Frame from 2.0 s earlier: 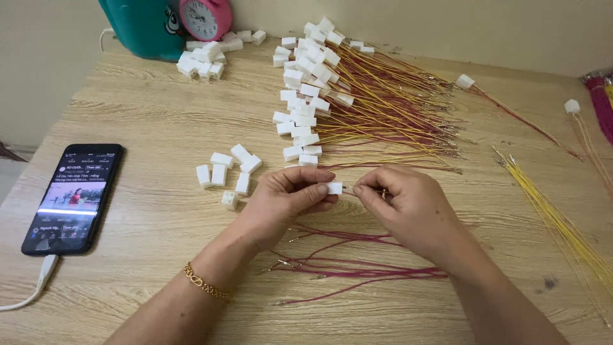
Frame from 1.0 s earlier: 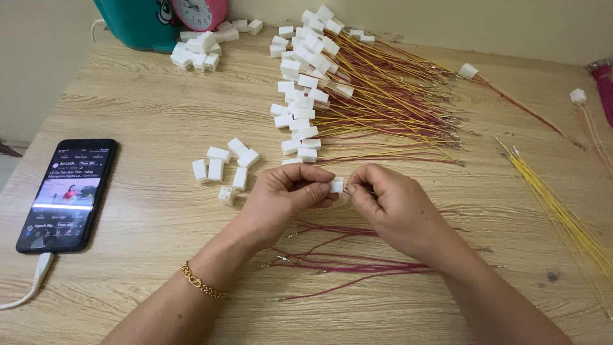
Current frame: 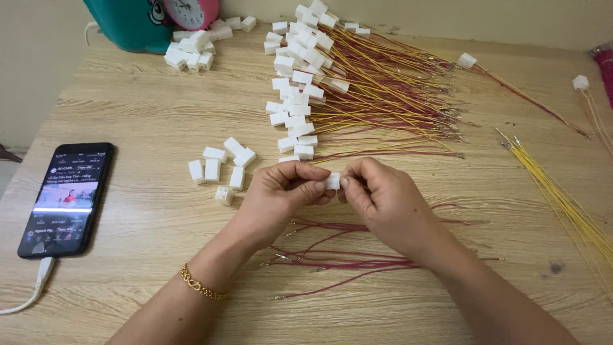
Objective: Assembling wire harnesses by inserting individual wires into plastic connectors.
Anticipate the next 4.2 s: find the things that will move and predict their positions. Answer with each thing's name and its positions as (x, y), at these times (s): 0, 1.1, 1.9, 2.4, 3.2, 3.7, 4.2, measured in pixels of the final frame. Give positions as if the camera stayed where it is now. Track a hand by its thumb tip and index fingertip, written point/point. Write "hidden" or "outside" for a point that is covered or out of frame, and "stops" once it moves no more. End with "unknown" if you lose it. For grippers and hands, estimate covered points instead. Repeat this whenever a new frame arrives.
white plastic connector: (244, 157) hidden hidden (297, 156) (313, 172) (319, 166) (319, 165)
red wire with metal terminals: hidden hidden hidden (368, 162) (373, 156) (359, 167) (356, 174)
left hand: (325, 184)/(326, 176) (277, 64)/(278, 49) (258, 161)/(257, 146) (317, 151)/(329, 136) (312, 175)/(326, 143) (323, 175)/(323, 154) (314, 167)/(323, 148)
right hand: (346, 183)/(342, 185) (401, 104)/(404, 91) (310, 215)/(322, 213) (367, 168)/(366, 174) (380, 158)/(371, 158) (366, 166)/(361, 174) (365, 177)/(363, 182)

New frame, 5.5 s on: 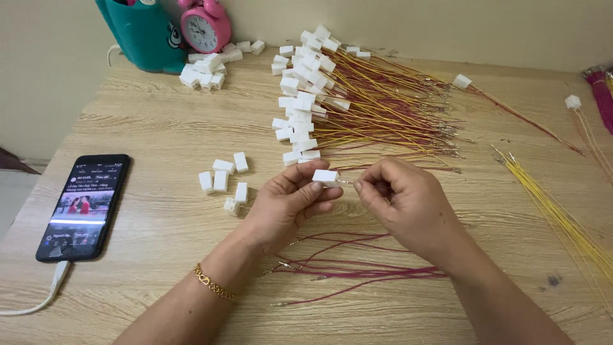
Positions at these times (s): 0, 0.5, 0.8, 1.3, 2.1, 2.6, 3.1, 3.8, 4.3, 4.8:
white plastic connector: (326, 177) (328, 181) (330, 182) (331, 184) (329, 184) (327, 185) (328, 185) (328, 189) (333, 199) (322, 188)
left hand: (319, 186)/(325, 166) (322, 185)/(328, 169) (324, 187)/(329, 170) (326, 187)/(328, 171) (327, 188)/(329, 172) (322, 188)/(326, 174) (323, 188)/(328, 176) (327, 181)/(330, 178) (338, 190)/(338, 193) (319, 188)/(325, 180)
right hand: (362, 188)/(362, 188) (357, 189)/(359, 191) (355, 188)/(358, 190) (352, 189)/(353, 190) (350, 189)/(349, 189) (351, 189)/(351, 189) (352, 189)/(353, 189) (353, 188)/(354, 191) (347, 199)/(347, 202) (358, 196)/(356, 195)

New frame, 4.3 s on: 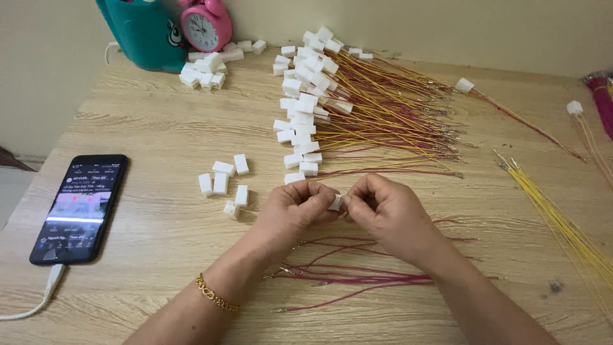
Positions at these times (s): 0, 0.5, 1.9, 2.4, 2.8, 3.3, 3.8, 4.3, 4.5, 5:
white plastic connector: (335, 202) (323, 190) (328, 191) (330, 194) (329, 193) (311, 187) (313, 193) (316, 194) (320, 196) (328, 198)
red wire with metal terminals: (349, 193) (351, 194) (345, 197) (345, 198) (345, 196) (375, 202) (378, 210) (382, 212) (386, 214) (378, 210)
yellow wire with metal terminals: hidden hidden hidden hidden hidden hidden hidden (547, 162) (533, 150) (380, 190)
left hand: (341, 193)/(340, 196) (321, 190)/(327, 182) (327, 194)/(329, 179) (329, 195)/(331, 182) (329, 199)/(328, 185) (305, 191)/(310, 178) (305, 196)/(310, 184) (310, 198)/(315, 185) (314, 198)/(321, 189) (325, 185)/(330, 187)
right hand: (349, 202)/(349, 204) (360, 199)/(359, 197) (351, 199)/(353, 203) (351, 195)/(348, 199) (349, 196)/(346, 198) (480, 173)/(474, 169) (537, 176)/(535, 181) (556, 169)/(547, 176) (545, 158)/(534, 155) (387, 198)/(386, 197)

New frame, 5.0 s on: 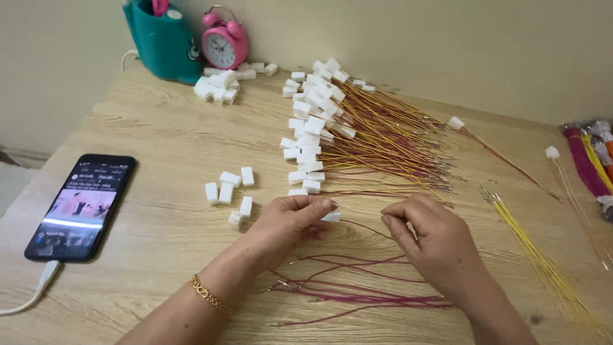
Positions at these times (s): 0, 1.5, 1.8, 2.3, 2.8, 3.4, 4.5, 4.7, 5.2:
yellow wire with metal terminals: (381, 213) (348, 214) (348, 213) (347, 218) stops
right hand: (388, 220)/(387, 220) (351, 213)/(346, 212) (359, 216)/(354, 218) (351, 217)/(349, 219) (356, 217)/(351, 219) (349, 216)/(346, 218) stops

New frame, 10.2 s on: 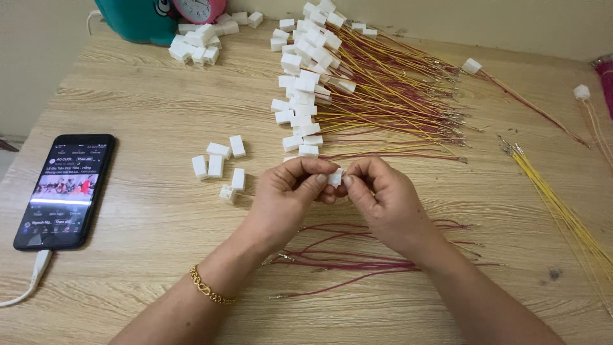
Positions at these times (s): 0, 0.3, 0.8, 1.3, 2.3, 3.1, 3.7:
white plastic connector: (334, 177) (335, 175) (334, 174) (338, 177) (308, 137) hidden hidden
yellow wire with metal terminals: (345, 178) (345, 176) (345, 175) (348, 178) (373, 150) hidden hidden
red wire with metal terminals: hidden hidden hidden hidden hidden (336, 224) (338, 212)
left hand: (324, 175)/(332, 169) (325, 172)/(334, 165) (324, 171)/(333, 165) (327, 175)/(335, 168) (299, 137)/(307, 127) (270, 107)/(261, 83) (270, 150)/(261, 128)
right hand: (346, 177)/(344, 182) (348, 175)/(345, 179) (349, 175)/(348, 176) (348, 178)/(347, 182) (392, 155)/(385, 153) (335, 217)/(338, 206) (338, 212)/(345, 216)

